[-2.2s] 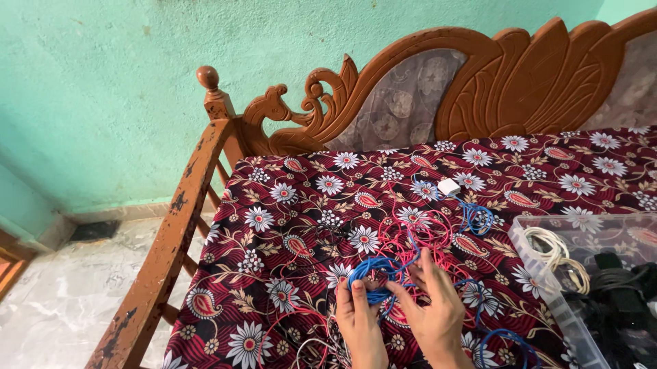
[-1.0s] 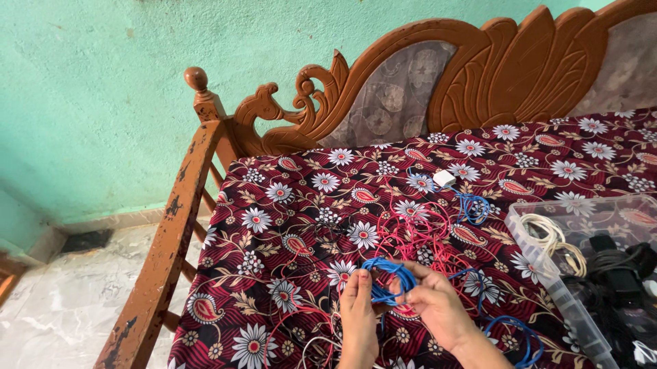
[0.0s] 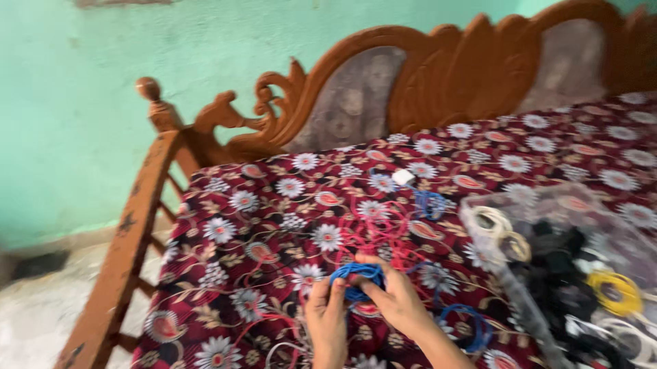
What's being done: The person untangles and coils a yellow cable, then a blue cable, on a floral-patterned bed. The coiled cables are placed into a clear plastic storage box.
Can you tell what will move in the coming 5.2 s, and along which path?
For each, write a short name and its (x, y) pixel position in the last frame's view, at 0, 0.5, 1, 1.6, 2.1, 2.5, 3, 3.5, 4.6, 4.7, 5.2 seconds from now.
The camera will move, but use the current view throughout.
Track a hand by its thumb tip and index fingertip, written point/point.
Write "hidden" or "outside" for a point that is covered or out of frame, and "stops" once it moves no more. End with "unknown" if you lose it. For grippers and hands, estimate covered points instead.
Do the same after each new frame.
blue cable: (357, 281) (397, 263) (405, 257) (594, 249) stops
blue cable: (461, 323) (461, 323) (461, 323) (461, 323) (408, 285) (367, 291) (364, 302) (356, 317) (296, 294) (304, 282) (360, 264)
left hand: (337, 284)/(342, 279) (394, 308)/(377, 287) (394, 325)/(388, 313) (403, 320)/(398, 298) (360, 305)/(359, 291) (347, 292)/(361, 289) (342, 295)/(346, 300) (320, 288)/(317, 288) (229, 307)/(244, 285) (240, 301)/(263, 278) (366, 306)/(374, 299)
right hand: (361, 282)/(358, 260) (417, 267)/(415, 256) (423, 260)/(430, 256) (403, 268)/(402, 262) (411, 268)/(406, 257) (386, 277)/(385, 277) (408, 273)/(407, 264) (405, 315)/(387, 306) (375, 333)/(370, 325) (372, 301)/(364, 306) (429, 250)/(397, 235)

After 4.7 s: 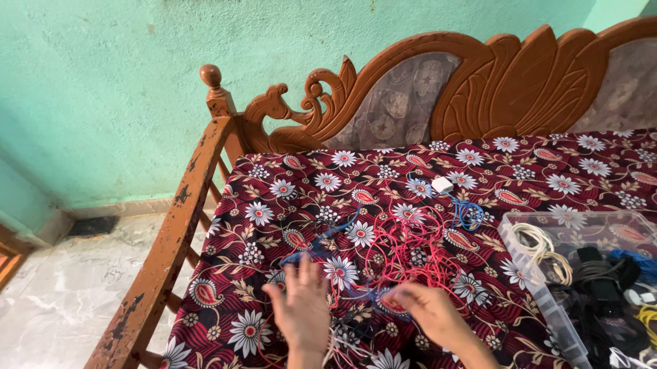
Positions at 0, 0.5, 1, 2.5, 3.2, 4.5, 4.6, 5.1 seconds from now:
blue cable: (337, 272) (392, 259) (324, 266) (370, 261) (359, 276) (306, 268) (314, 270) (300, 279)
left hand: (270, 284)/(292, 266) (393, 301)/(400, 296) (317, 277)/(320, 266) (347, 272)/(350, 243) (369, 291)/(375, 267) (323, 276)/(318, 255) (328, 279)/(328, 258) (276, 291)/(292, 258)
right hand: (398, 297)/(388, 302) (461, 252)/(428, 236) (399, 292)/(387, 278) (382, 290)/(388, 291) (396, 291)/(390, 285) (347, 290)/(352, 284) (353, 273)/(355, 267) (309, 275)/(306, 277)

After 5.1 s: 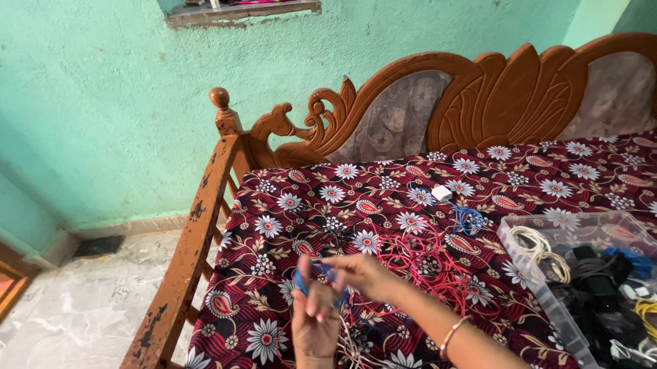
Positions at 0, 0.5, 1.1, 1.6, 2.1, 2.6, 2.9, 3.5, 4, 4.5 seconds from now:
blue cable: (318, 281) (316, 277) (412, 293) (415, 291) (421, 309) (431, 316) (434, 311) (369, 279) (399, 282) (400, 289)
left hand: (298, 292)/(311, 261) (336, 277)/(333, 270) (388, 290)/(400, 303) (403, 296)/(416, 303) (395, 286)/(408, 303) (406, 293)/(415, 310) (401, 290)/(414, 305) (340, 285)/(357, 288) (374, 290)/(391, 297) (374, 287)/(391, 290)
right hand: (326, 277)/(324, 279) (365, 297)/(361, 292) (414, 294)/(413, 256) (427, 290)/(418, 273) (418, 304)/(420, 290) (449, 310)/(437, 312) (478, 275)/(437, 300) (445, 281)/(449, 267) (407, 294)/(407, 281) (412, 297)/(405, 290)

